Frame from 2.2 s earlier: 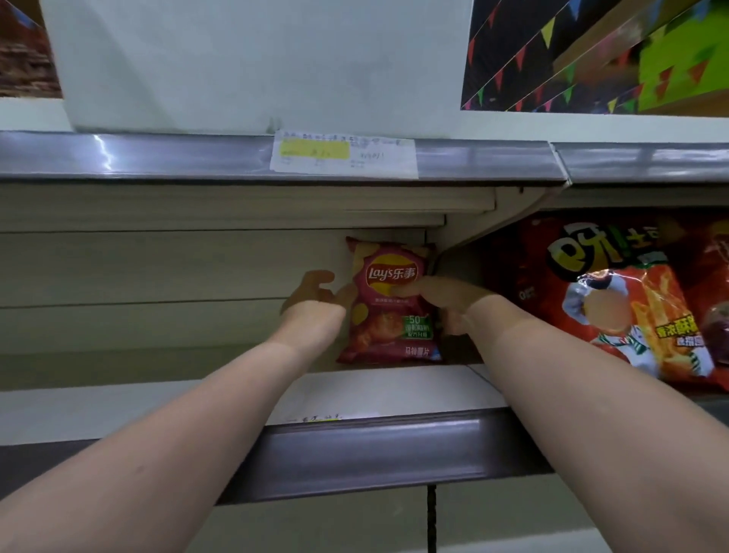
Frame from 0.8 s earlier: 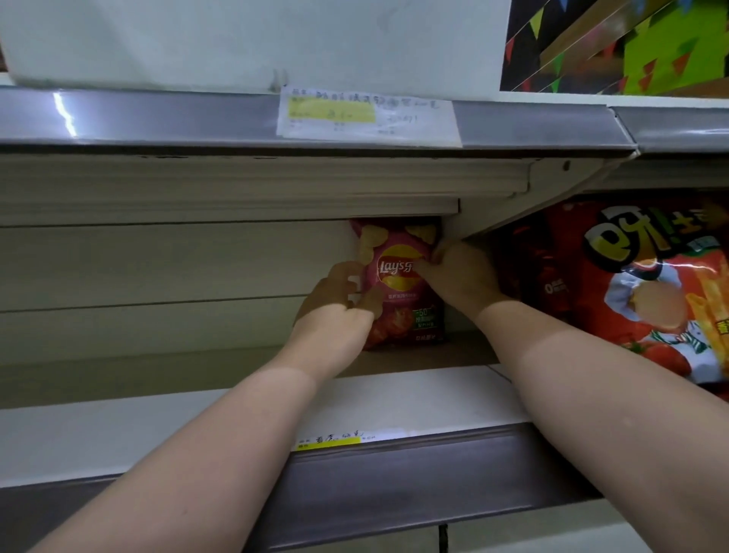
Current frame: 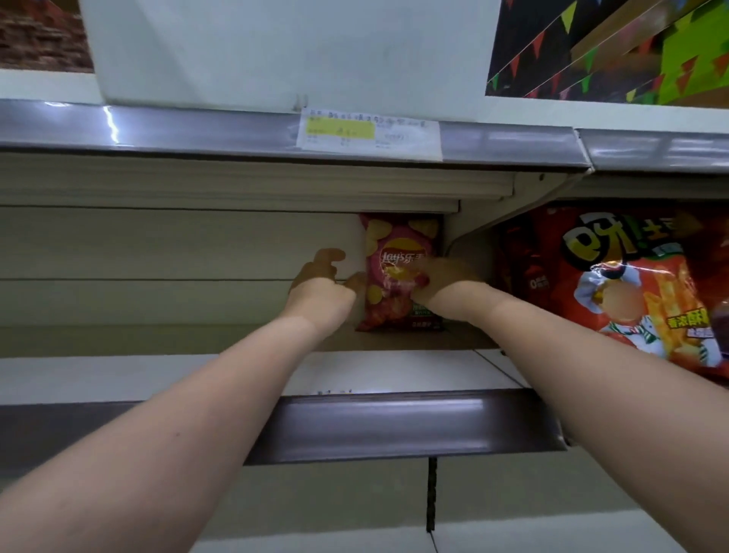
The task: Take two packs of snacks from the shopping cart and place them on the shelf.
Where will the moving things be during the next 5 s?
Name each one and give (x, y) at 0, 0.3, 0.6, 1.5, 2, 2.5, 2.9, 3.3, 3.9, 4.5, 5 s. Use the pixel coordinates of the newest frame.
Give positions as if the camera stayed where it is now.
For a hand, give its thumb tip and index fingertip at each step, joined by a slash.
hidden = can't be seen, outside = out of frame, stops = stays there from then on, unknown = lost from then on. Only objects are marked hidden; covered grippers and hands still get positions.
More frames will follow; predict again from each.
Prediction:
left hand: (362, 269)/(345, 249) (334, 288)/(311, 269) (187, 313)/(163, 280) unknown
right hand: (408, 282)/(405, 270) (388, 314)/(396, 311) (283, 321)/(279, 273) unknown

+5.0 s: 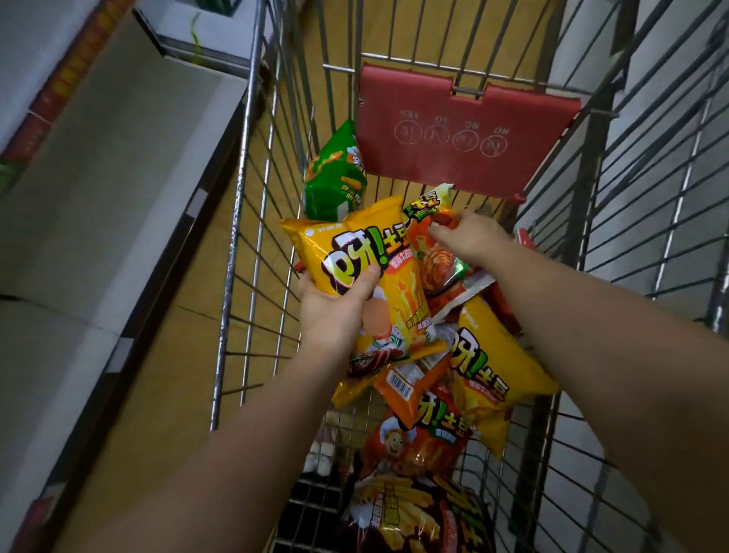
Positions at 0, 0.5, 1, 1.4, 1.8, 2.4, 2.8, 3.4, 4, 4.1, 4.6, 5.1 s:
yellow potato snack bag: (367, 294) (372, 296) (393, 244) hidden hidden hidden hidden hidden hidden hidden hidden hidden
white-topped orange snack bag: (439, 253) (460, 272) (612, 247) hidden hidden hidden hidden hidden hidden hidden hidden hidden
left hand: (375, 265)/(333, 258) (384, 264)/(340, 258) (425, 201)/(339, 177) unknown
right hand: (426, 223)/(455, 225) (427, 265)/(443, 253) (473, 220)/(528, 182) unknown

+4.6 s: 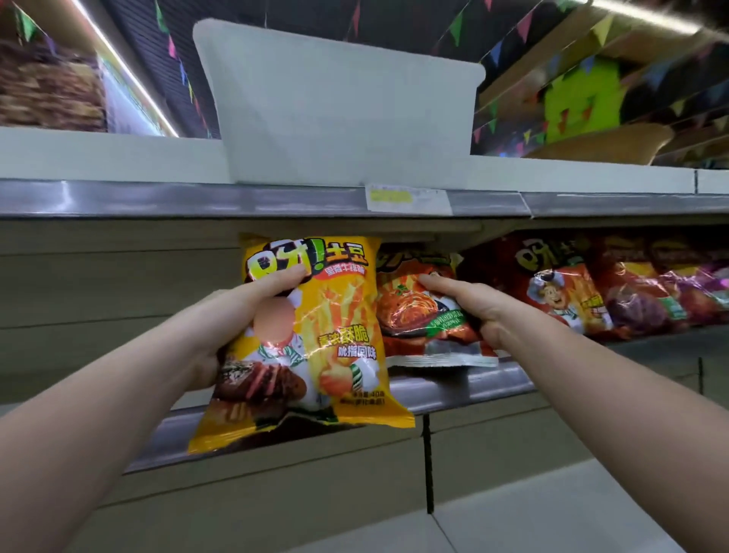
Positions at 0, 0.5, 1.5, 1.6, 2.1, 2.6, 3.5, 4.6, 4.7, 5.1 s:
yellow potato snack bag: (308, 340) (362, 315) (421, 305) (428, 303) (421, 310) (425, 310) hidden hidden hidden hidden
white-topped orange snack bag: (424, 308) (427, 299) (465, 305) hidden hidden hidden hidden hidden hidden hidden
left hand: (301, 274)/(305, 315) (365, 252)/(352, 292) (430, 271)/(418, 288) (438, 272)/(420, 286) (406, 268)/(397, 278) (359, 266)/(347, 280) outside unknown
right hand: (411, 282)/(418, 298) (410, 282)/(410, 293) (461, 260)/(450, 271) (459, 268)/(446, 280) (464, 288)/(450, 297) (461, 274)/(455, 256) (37, 458)/outside unknown

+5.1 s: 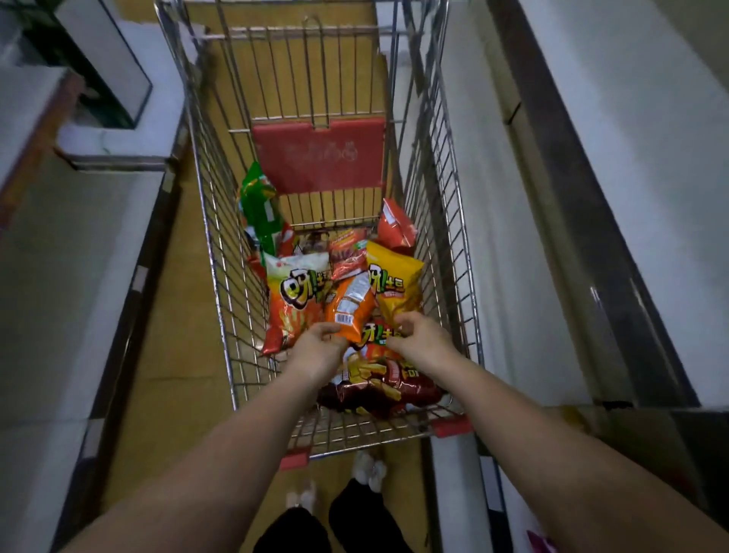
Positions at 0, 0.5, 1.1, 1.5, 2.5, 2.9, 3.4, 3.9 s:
dark brown potato snack bag: (378, 388) (378, 388) (366, 375) (363, 347) (316, 328) (314, 325) (294, 272) (204, 30)
red tomato potato snack bag: (374, 342) (374, 342) (374, 342) (372, 347) (369, 361) (361, 373) (361, 301) (396, 106)
left hand: (347, 335)/(343, 328) (361, 340)/(358, 345) (357, 343)/(336, 339) (349, 348)/(313, 316) (334, 339)/(293, 318) (332, 343)/(289, 300) (317, 291)/(254, 235) (279, 69)/outside
right hand: (385, 337)/(394, 315) (388, 351)/(398, 358) (376, 340)/(391, 350) (368, 314)/(384, 302) (359, 336)/(370, 349) (347, 350)/(356, 362) (328, 277)/(363, 282) (353, 62)/(429, 69)

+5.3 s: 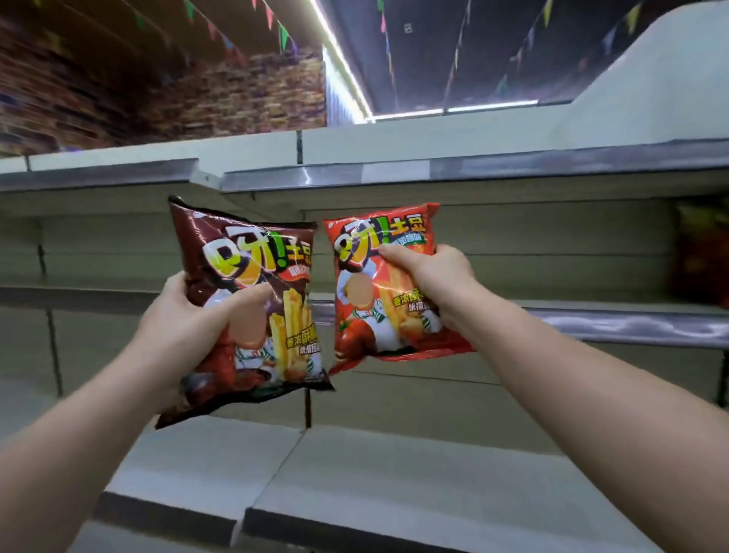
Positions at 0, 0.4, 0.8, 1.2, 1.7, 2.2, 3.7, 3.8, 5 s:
dark brown potato snack bag: (251, 310) (424, 311) (521, 293) (584, 277) (635, 258) (632, 258) (656, 256) (663, 255) hidden
red tomato potato snack bag: (390, 285) (560, 294) (667, 294) (688, 264) (648, 257) (643, 252) hidden hidden hidden
left hand: (285, 296)/(242, 275) (470, 296)/(416, 275) (560, 268)/(520, 271) (609, 239)/(584, 273) (656, 226)/(626, 257) (658, 225)/(626, 251) (637, 237)/(605, 222) (637, 235)/(606, 220) (168, 359)/(159, 333)
right hand: (371, 244)/(391, 260) (546, 246)/(563, 270) (662, 236)/(680, 266) (675, 220)/(682, 238) (630, 232)/(627, 238) (637, 229)/(636, 235) (656, 251)/(667, 248) (653, 247)/(675, 213) (232, 353)/(227, 319)

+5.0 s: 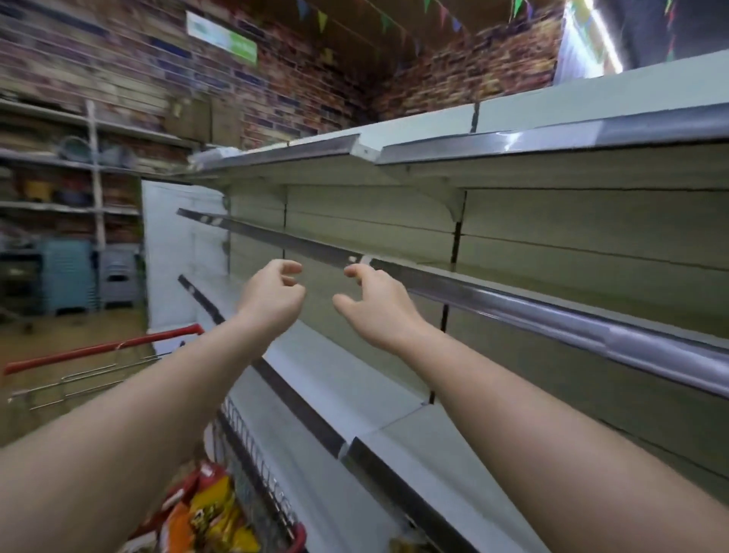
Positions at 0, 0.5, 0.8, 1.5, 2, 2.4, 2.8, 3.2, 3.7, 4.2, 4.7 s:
white-topped orange snack bag: (140, 545) (140, 545) (140, 545) (140, 545) outside outside outside outside (119, 546) outside (130, 552)
bright orange snack bag: (177, 530) (177, 530) (177, 530) (177, 530) (176, 527) (175, 537) (178, 538) (178, 544) (158, 499) (167, 547) (172, 542)
left hand: (297, 284)/(299, 265) (142, 385)/(146, 373) (126, 447)/(126, 440) (148, 510)/(134, 519) outside outside (142, 535)/outside (137, 535)/outside (129, 520)/outside (141, 535)/outside (144, 531)/(89, 552)
right hand: (333, 291)/(343, 265) (181, 390)/(194, 368) (164, 443)/(176, 427) (172, 501)/(178, 503) (171, 545)/(175, 540) outside (172, 552)/(185, 536) outside/(190, 545) (175, 513)/(183, 477) (186, 542)/(171, 544) (181, 525)/(175, 548)

